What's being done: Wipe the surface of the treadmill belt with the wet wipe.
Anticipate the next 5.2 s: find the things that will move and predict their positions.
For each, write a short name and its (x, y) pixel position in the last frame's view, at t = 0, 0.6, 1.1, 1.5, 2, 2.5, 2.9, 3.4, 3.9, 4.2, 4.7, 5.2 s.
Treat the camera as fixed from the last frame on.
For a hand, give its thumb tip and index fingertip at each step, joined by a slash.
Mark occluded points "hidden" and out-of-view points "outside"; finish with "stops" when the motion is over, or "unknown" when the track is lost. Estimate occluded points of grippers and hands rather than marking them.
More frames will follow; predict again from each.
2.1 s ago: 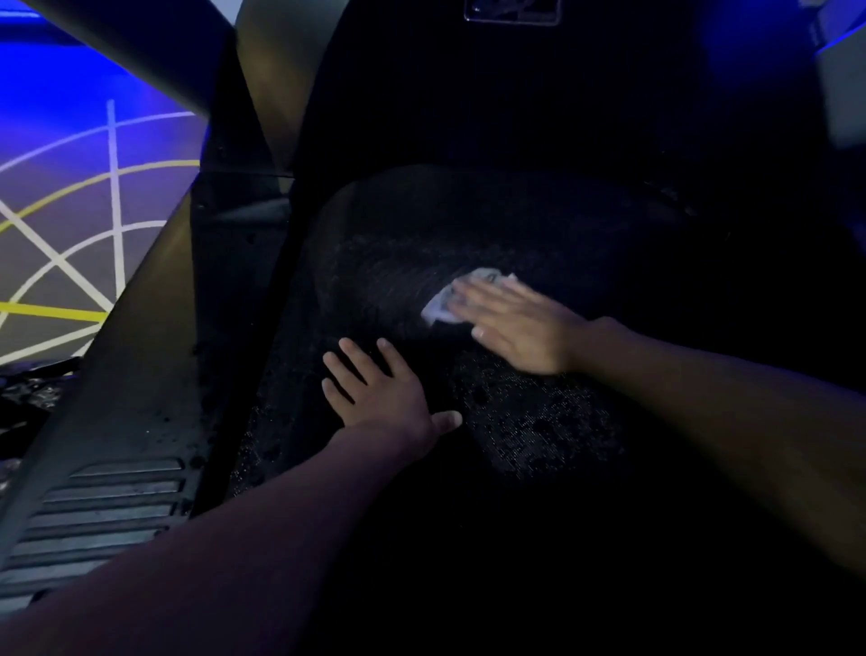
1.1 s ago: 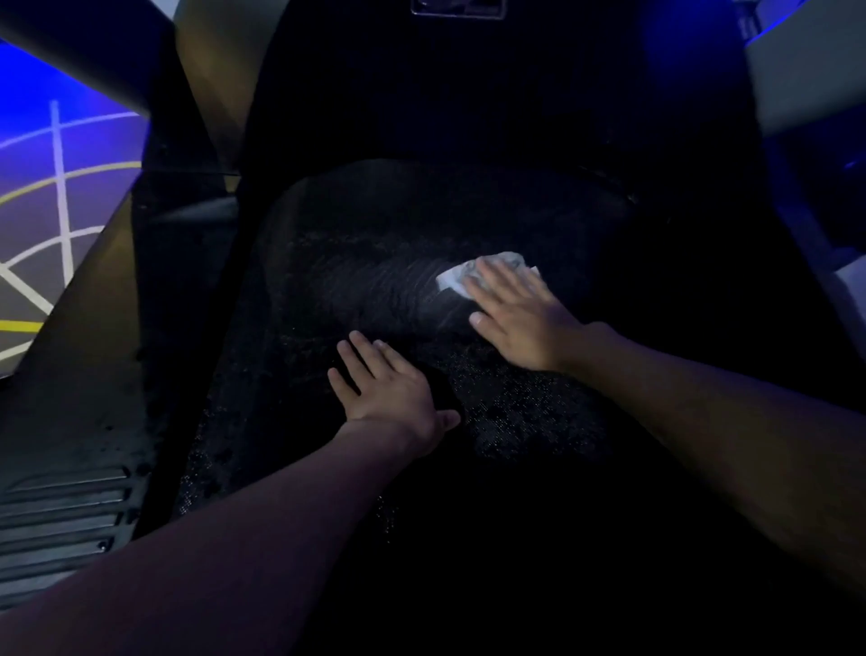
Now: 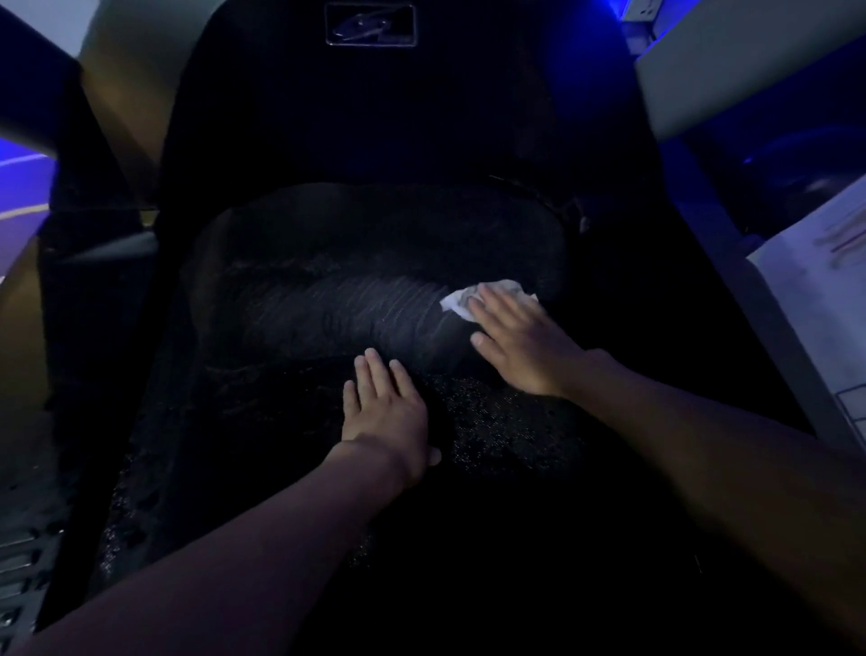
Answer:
white wet wipe: (487, 300) (538, 296) (549, 334) (544, 330) (496, 366) (476, 367) (467, 356) (415, 368) (385, 372) (349, 388) (338, 352) (299, 345)
left hand: (431, 450)/(392, 356) (484, 472)/(419, 361) (489, 473)/(452, 365) (458, 486)/(434, 382) (438, 506)/(404, 387) (397, 510)/(366, 388) (358, 511)/(333, 386) (324, 521)/(287, 399) (326, 528)/(285, 402) (277, 546)/(228, 417) (277, 542)/(208, 430) (271, 555)/(205, 438)
right hand: (471, 335)/(473, 293) (516, 322)/(526, 287) (524, 369)/(549, 323) (526, 367)/(539, 321) (491, 420)/(490, 360) (448, 417)/(458, 362) (448, 403)/(461, 348) (394, 416)/(405, 354) (353, 424)/(371, 356) (330, 447)/(335, 376) (304, 411)/(317, 346) (272, 390)/(284, 333)

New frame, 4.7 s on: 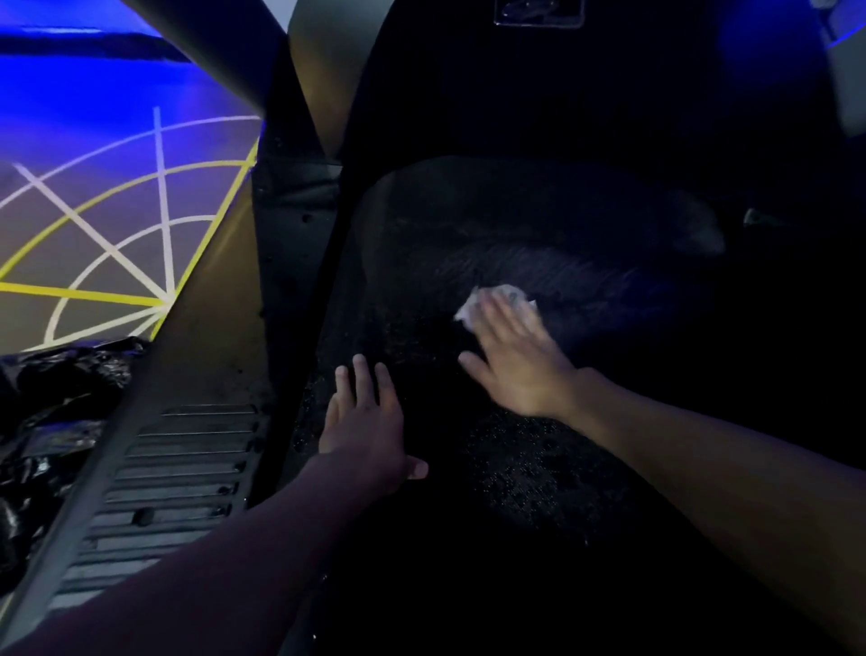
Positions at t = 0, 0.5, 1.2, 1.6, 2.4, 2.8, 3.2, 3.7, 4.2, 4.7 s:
white wet wipe: (494, 306) (457, 296) (368, 325) (363, 307) (392, 322) (386, 365) (415, 365) (454, 354) (515, 328) (510, 378)
left hand: (426, 462)/(376, 356) (424, 470)/(374, 362) (382, 479)/(347, 369) (380, 480)/(347, 401) (383, 478)/(345, 415) (381, 483)/(351, 401) (382, 489)/(363, 378) (442, 493)/(399, 365) (442, 486)/(419, 362) (490, 472)/(434, 365)
right hand: (462, 352)/(470, 299) (432, 331)/(440, 284) (353, 365)/(352, 318) (353, 345)/(349, 298) (382, 373)/(374, 323) (382, 424)/(370, 366) (419, 419)/(403, 364) (440, 412)/(434, 353) (498, 376)/(497, 322) (500, 434)/(490, 376)

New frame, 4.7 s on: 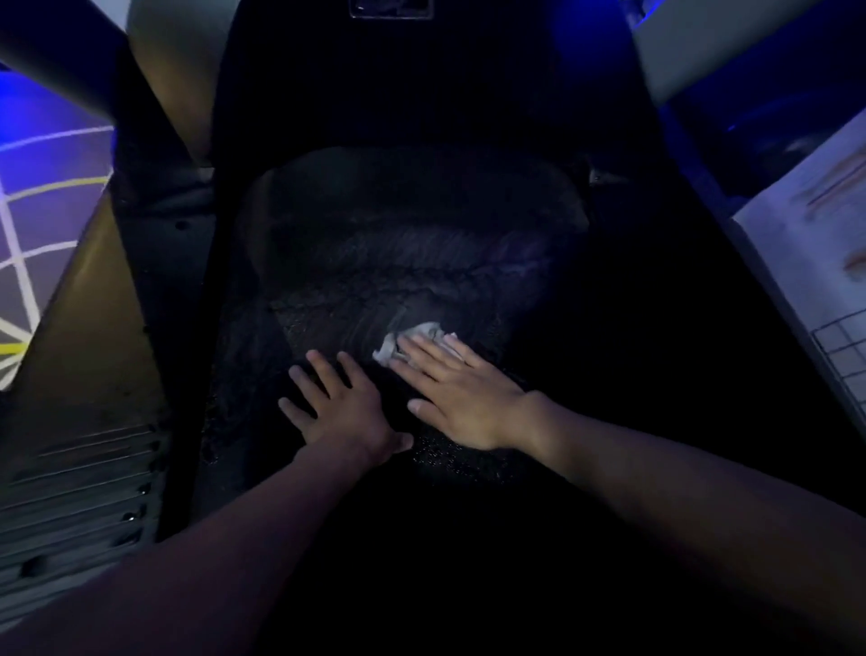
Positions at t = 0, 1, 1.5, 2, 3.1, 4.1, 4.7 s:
white wet wipe: (411, 346) (519, 301) (540, 321) (577, 342) (532, 364) (492, 340) (456, 343)
left hand: (409, 436)/(340, 349) (475, 440)/(447, 356) (511, 428)/(450, 349) (512, 428)/(480, 349) (477, 471)/(445, 367) (429, 462)/(375, 385) (374, 479)/(297, 395)
right hand: (410, 398)/(393, 349) (507, 346)/(499, 298) (545, 365)/(527, 318) (561, 387)/(564, 333) (519, 422)/(515, 361) (473, 382)/(472, 334) (427, 393)/(431, 338)

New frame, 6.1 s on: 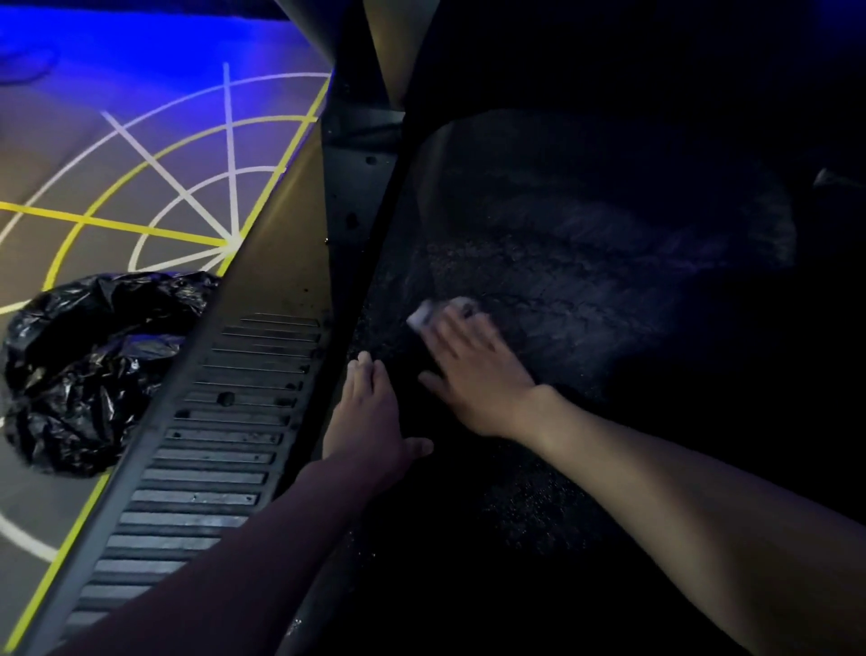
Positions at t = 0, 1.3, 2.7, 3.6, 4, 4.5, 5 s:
white wet wipe: (442, 318) (421, 328) (546, 341) (631, 361) (630, 409) (759, 404) (814, 422)
left hand: (434, 435)/(374, 348) (416, 433)/(374, 386) (466, 455)/(438, 347) (527, 469)/(529, 361) (564, 482)/(561, 365) (633, 508)/(617, 382) (658, 552)/(659, 413)
right hand: (424, 365)/(427, 312) (402, 380)/(400, 326) (521, 396)/(526, 337) (600, 415)/(607, 353) (618, 476)/(608, 405) (707, 453)/(726, 389) (750, 447)/(786, 410)

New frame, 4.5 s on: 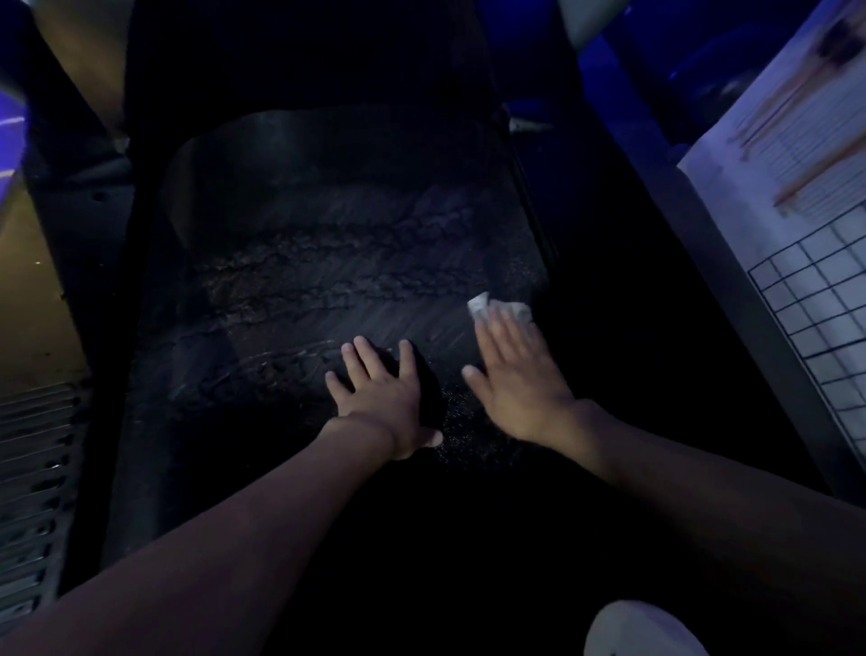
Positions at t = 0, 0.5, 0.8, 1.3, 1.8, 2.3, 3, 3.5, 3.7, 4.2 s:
white wet wipe: (498, 314) (541, 313) (518, 333) (515, 327) (525, 361) (510, 389) (507, 377) (461, 393) (461, 366) (447, 354)
left hand: (439, 436)/(400, 336) (465, 461)/(441, 349) (481, 465)/(441, 351) (472, 462)/(441, 346) (469, 459)/(443, 345) (482, 449)/(443, 364) (462, 488)/(435, 379) (430, 500)/(375, 384) (420, 505)/(370, 388) (382, 506)/(339, 390)
right hand: (471, 367)/(481, 311) (503, 350)/(530, 312) (515, 369)/(507, 319) (527, 340)/(528, 331) (507, 418)/(488, 360) (487, 437)/(486, 374) (491, 421)/(504, 356) (459, 442)/(456, 373) (442, 412)/(445, 350) (430, 398)/(435, 334)

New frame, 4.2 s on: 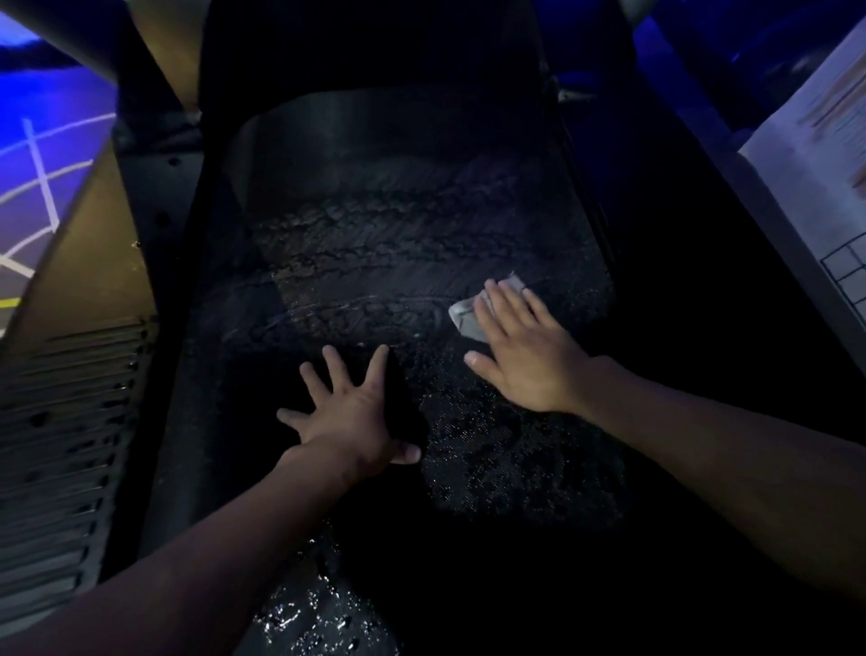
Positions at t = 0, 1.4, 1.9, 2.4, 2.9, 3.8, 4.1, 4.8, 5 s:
white wet wipe: (489, 307) (362, 330) (340, 321) (294, 333) (225, 354) (226, 359) (215, 382) (264, 383) (264, 409)
left hand: (416, 455)/(380, 340) (314, 462)/(253, 365) (291, 473)/(215, 383) (270, 499)/(205, 397) (272, 501)/(212, 409) (264, 495)/(221, 493) (265, 495)/(230, 478) (268, 491)/(234, 468) (268, 490)/(236, 463)
right hand: (471, 343)/(477, 293) (348, 380)/(354, 321) (311, 368)/(336, 304) (283, 369)/(290, 310) (225, 383)/(223, 331) (217, 400)/(214, 346) (212, 437)/(197, 382) (272, 421)/(267, 363) (274, 465)/(267, 398)

